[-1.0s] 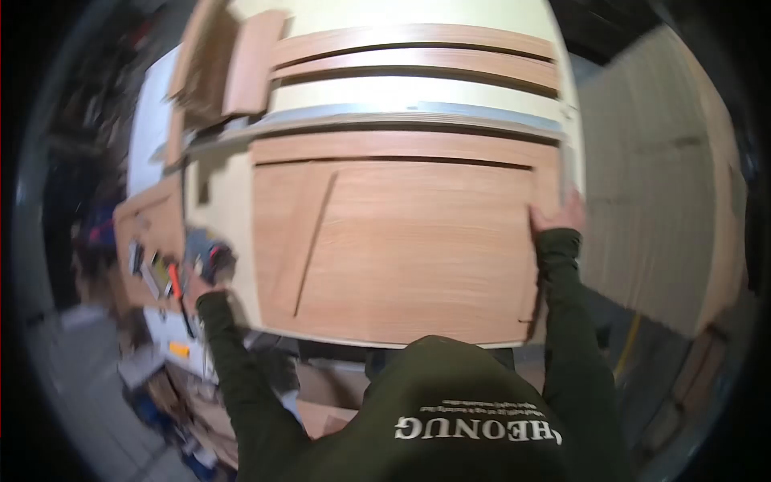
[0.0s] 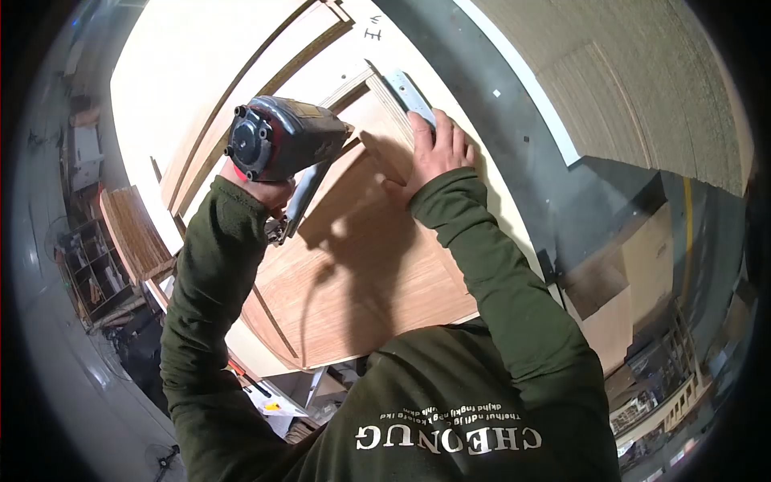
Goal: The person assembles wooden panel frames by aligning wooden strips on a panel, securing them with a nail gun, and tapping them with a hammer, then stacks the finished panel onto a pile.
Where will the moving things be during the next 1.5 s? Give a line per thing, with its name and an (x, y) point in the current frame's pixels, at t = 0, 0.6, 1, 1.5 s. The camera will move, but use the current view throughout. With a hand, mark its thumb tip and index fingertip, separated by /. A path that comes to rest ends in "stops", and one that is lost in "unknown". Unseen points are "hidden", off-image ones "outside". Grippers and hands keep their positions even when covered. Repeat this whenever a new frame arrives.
gray and red pneumatic nail gun: (287, 147) (298, 143) (317, 114) (322, 119)
left hand: (285, 168)/(306, 143) (304, 156)/(318, 137) (315, 140)/(327, 118) (318, 142)/(341, 119)

